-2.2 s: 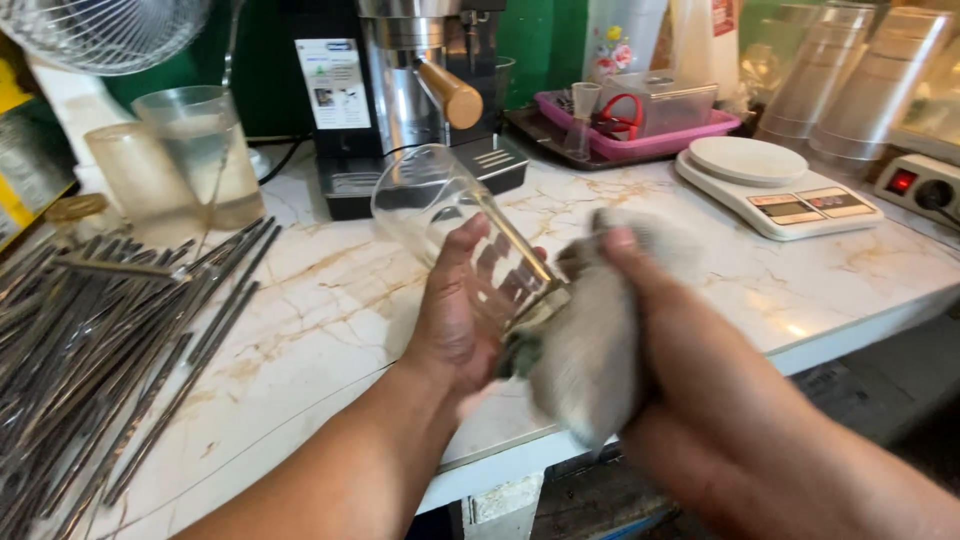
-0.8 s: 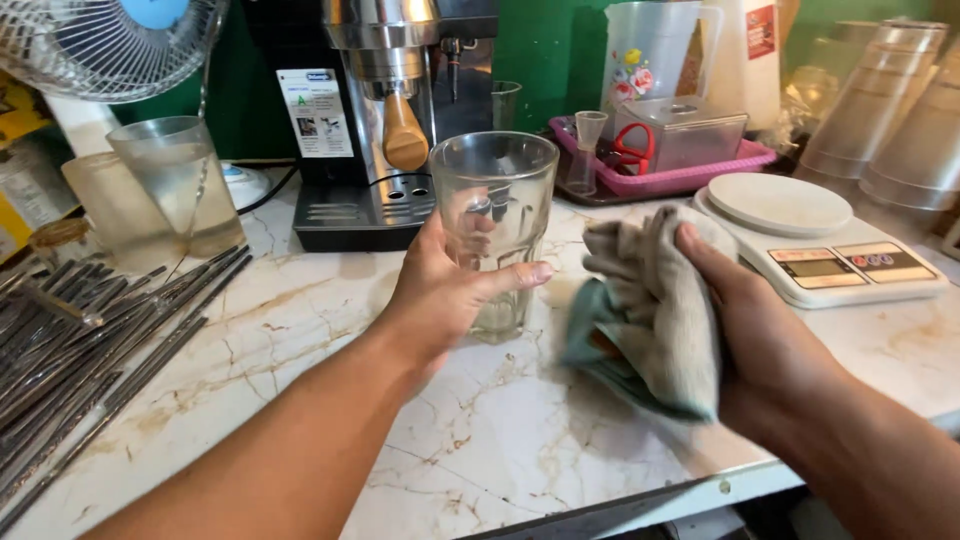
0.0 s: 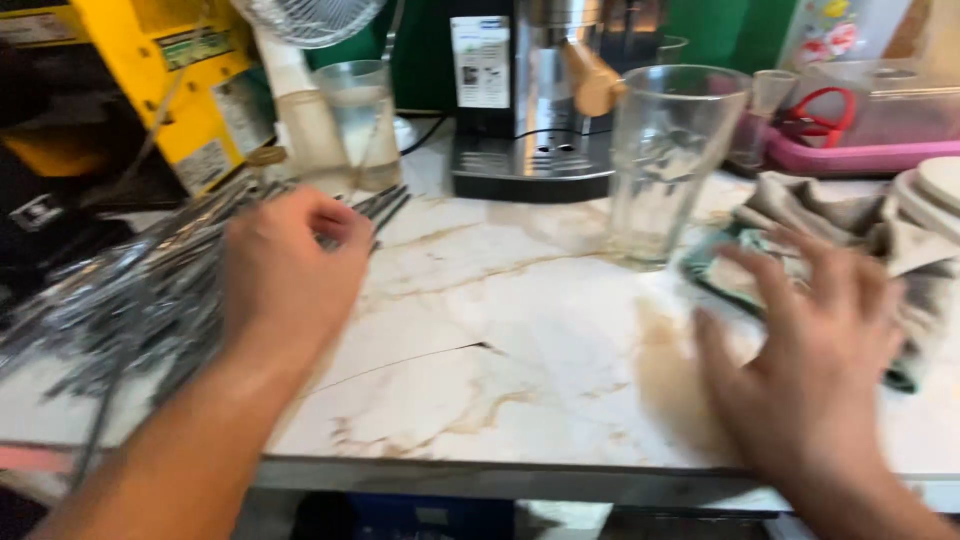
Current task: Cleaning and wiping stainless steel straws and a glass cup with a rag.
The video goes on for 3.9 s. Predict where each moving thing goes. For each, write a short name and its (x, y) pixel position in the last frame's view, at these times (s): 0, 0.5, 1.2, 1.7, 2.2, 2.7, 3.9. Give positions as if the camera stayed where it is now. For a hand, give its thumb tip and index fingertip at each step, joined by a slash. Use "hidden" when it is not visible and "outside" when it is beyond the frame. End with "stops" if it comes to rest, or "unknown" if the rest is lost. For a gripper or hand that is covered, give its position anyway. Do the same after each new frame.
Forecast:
grey and teal rag: (833, 247) (833, 247) (818, 347) (559, 287) (508, 214) (453, 299) (517, 254)
stainless steel straw: hidden (297, 245) (463, 304) (481, 410) (409, 350) (363, 119) (414, 271)
left hand: (374, 231)/(351, 223) (307, 221)/(299, 196) (469, 295)/(487, 301) (492, 324)/(506, 303) (433, 308)/(449, 333) (424, 204)/(443, 185) (413, 279)/(425, 299)
right hand: (712, 315)/(742, 250) (519, 336)/(534, 308) (793, 314)/(859, 313) (531, 220)/(526, 251) (472, 181)/(459, 195) (425, 230)/(414, 260) (499, 187)/(476, 214)

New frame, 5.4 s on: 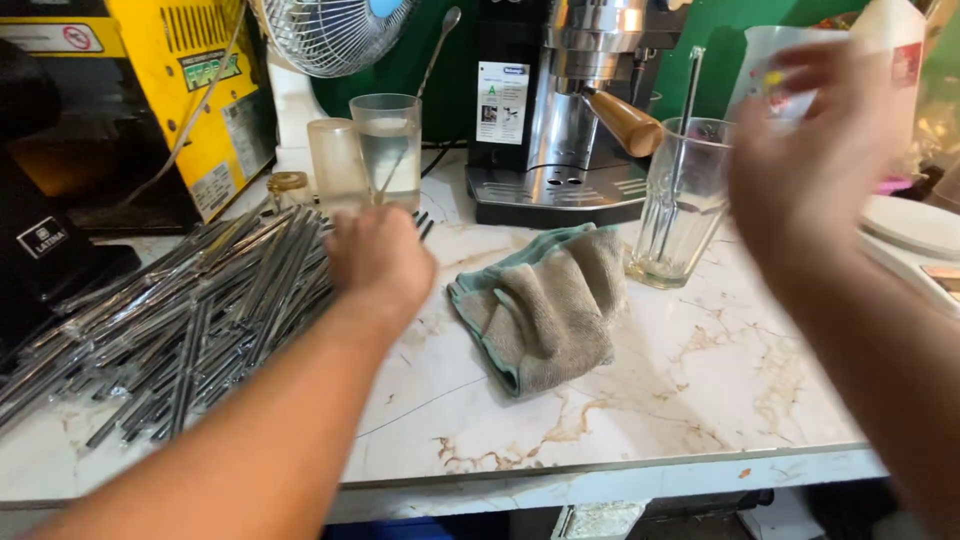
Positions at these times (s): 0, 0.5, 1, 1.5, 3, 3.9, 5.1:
grey and teal rag: (543, 305) (557, 334) (548, 246) (547, 286) (603, 246) (516, 313) (500, 314)
stainless steel straw: hidden hidden (556, 351) (489, 277) (442, 309) (524, 201) (656, 153)
left hand: (420, 239)/(407, 219) (411, 250)/(414, 249) (542, 219)/(551, 221) (530, 218)/(533, 220) (497, 266)/(501, 279) (506, 174)/(491, 172) (372, 271)/(363, 260)
right hand: (760, 114)/(780, 82) (549, 353)/(600, 308) (536, 234)/(517, 236) (525, 274)/(515, 310) (603, 230)/(568, 231) (574, 153)/(543, 198) (450, 347)/(478, 249)

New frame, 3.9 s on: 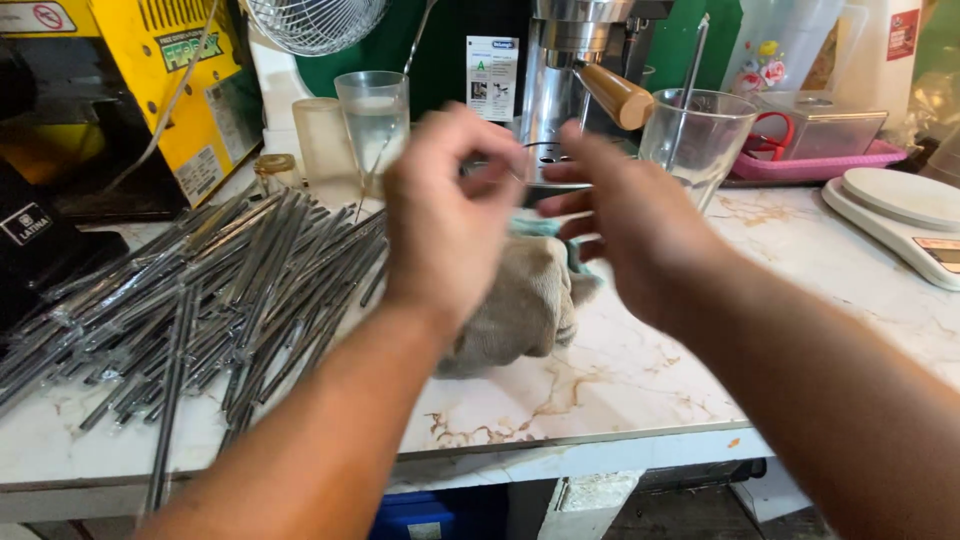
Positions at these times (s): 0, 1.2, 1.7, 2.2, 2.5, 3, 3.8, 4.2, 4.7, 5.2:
grey and teal rag: (518, 297) (501, 299) (518, 299) (566, 255) (521, 318) (530, 300) (539, 231) (523, 255) (519, 263) (540, 265)
stainless steel straw: (525, 183) (659, 129) stops
stainless steel straw: hidden hidden hidden (546, 207) (534, 192) (537, 243) (488, 311) (436, 157) (406, 145) (493, 258)
left hand: (507, 155)/(491, 153) (371, 257)/(361, 247) (357, 202)/(366, 219) (477, 172)/(489, 177) (488, 157)/(491, 165) (480, 276)/(506, 262) (479, 333)/(475, 338) (482, 209)/(481, 207) (460, 198)/(458, 200) (508, 248)/(528, 223)
right hand: (576, 134)/(544, 181) (451, 333)/(478, 234) (521, 322)/(551, 275) (591, 223)/(531, 220) (535, 264)/(501, 278) (530, 240)/(496, 265) (547, 184)/(487, 204) (527, 195)/(483, 215) (498, 270)/(503, 239) (523, 203)/(489, 221)

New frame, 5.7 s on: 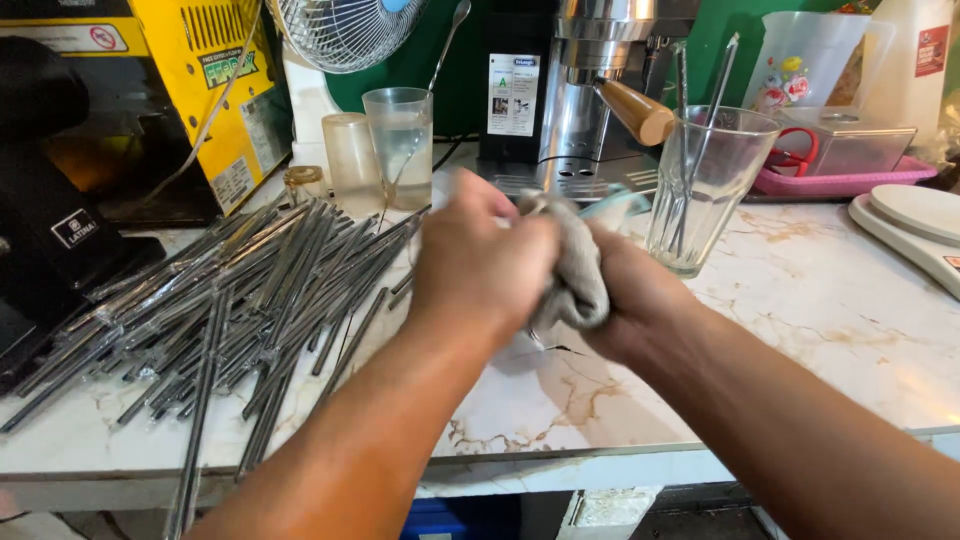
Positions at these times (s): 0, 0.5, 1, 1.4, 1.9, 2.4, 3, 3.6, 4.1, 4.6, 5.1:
grey and teal rag: (570, 262) (572, 251) (619, 292) (619, 292) (619, 292) (563, 263) (637, 249) (579, 162) (537, 243) (534, 262) (518, 271)
stainless steel straw: (533, 330) (378, 329) (571, 131) (678, 129) stops
stainless steel straw: hidden hidden hidden hidden hidden hidden (431, 178) (536, 216) (512, 278) (467, 299) (491, 83)
left hand: (536, 218)/(518, 208) (416, 306)/(398, 338) (572, 175)/(578, 202) (606, 115)/(628, 177) (559, 257)/(551, 262) (401, 254)/(400, 249) (418, 216)/(419, 207) (536, 189)/(548, 196) (519, 256)/(531, 265) (500, 276)/(492, 295) (501, 188)/(515, 172)
right hand: (563, 214)/(529, 218) (586, 208)/(555, 222) (575, 128)/(575, 107) (670, 104)/(653, 88) (764, 104)/(800, 84) (556, 303)/(604, 280) (682, 176)/(623, 187) (671, 17)/(600, 67) (564, 161)/(530, 171) (567, 172)/(533, 172) (537, 178)/(507, 173)

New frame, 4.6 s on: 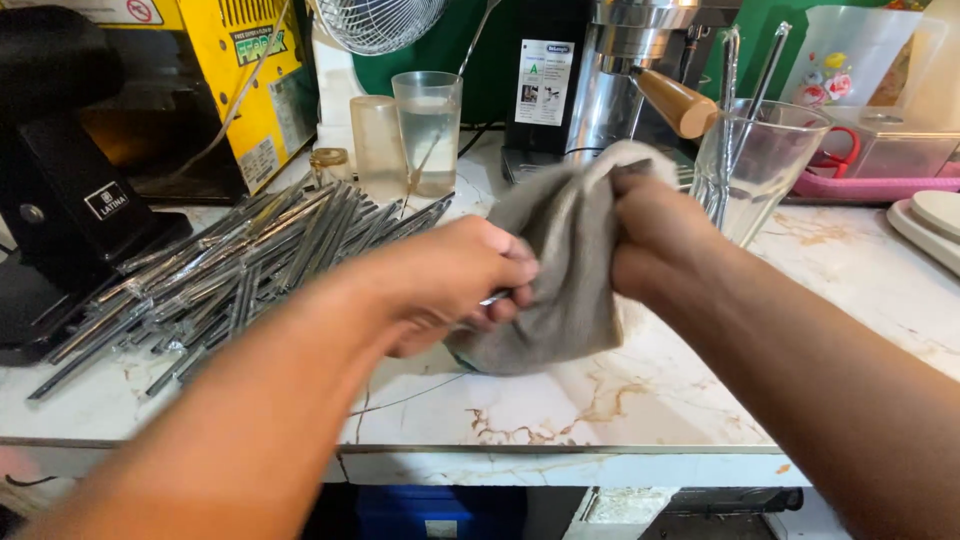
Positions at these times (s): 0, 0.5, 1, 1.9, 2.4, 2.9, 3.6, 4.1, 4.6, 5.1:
grey and teal rag: (567, 262) (561, 271) (562, 293) (584, 308) (575, 281) (554, 303) (569, 303) (576, 364) stops
stainless steel straw: (499, 297) (534, 79) (569, 158) (456, 93) (538, 212) (526, 158) (510, 87) (488, 94) (760, 37) (723, 142)
left hand: (534, 276)/(526, 295) (539, 186)/(553, 171) (559, 164)/(555, 142) (458, 40)/(490, 49) (570, 204)/(592, 189) (563, 280)/(572, 201) (540, 173)/(506, 150) (500, 101)/(485, 79) (666, 176)/(643, 145) (611, 293)/(585, 299)
right hand: (604, 172)/(568, 171) (579, 177)/(546, 172) (614, 158)/(572, 171) (663, 210)/(600, 226) (645, 165)/(585, 172) (563, 182)/(532, 188) (567, 169)/(519, 205) (628, 262)/(646, 232) outside (776, 107)/(801, 105)

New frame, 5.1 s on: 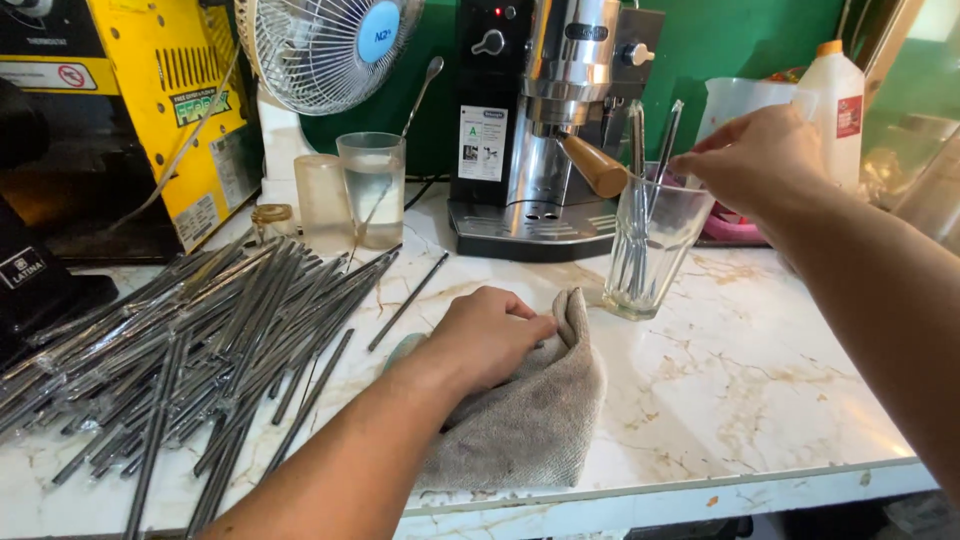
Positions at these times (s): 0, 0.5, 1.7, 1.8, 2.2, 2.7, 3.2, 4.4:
grey and teal rag: (518, 408) (454, 406) (489, 264) (518, 241) (499, 283) (483, 268) (465, 337) (494, 316)
stainless steel straw: (408, 301) (428, 275) (481, 324) (492, 293) (448, 251) (505, 320) (455, 198) (452, 225)
left hand: (553, 329)/(532, 336) (410, 306)/(402, 296) (490, 288)/(504, 308) (492, 287)/(501, 311) (446, 256)/(460, 267) (490, 167)/(481, 178) (444, 140)/(461, 154) (443, 185)/(451, 190)
right hand: (677, 165)/(697, 163) (432, 424)/(464, 329) (511, 204)/(489, 228) (552, 186)/(508, 199) (542, 216)/(478, 233) (479, 241)/(493, 247) (459, 280)/(445, 296) (493, 260)/(465, 288)

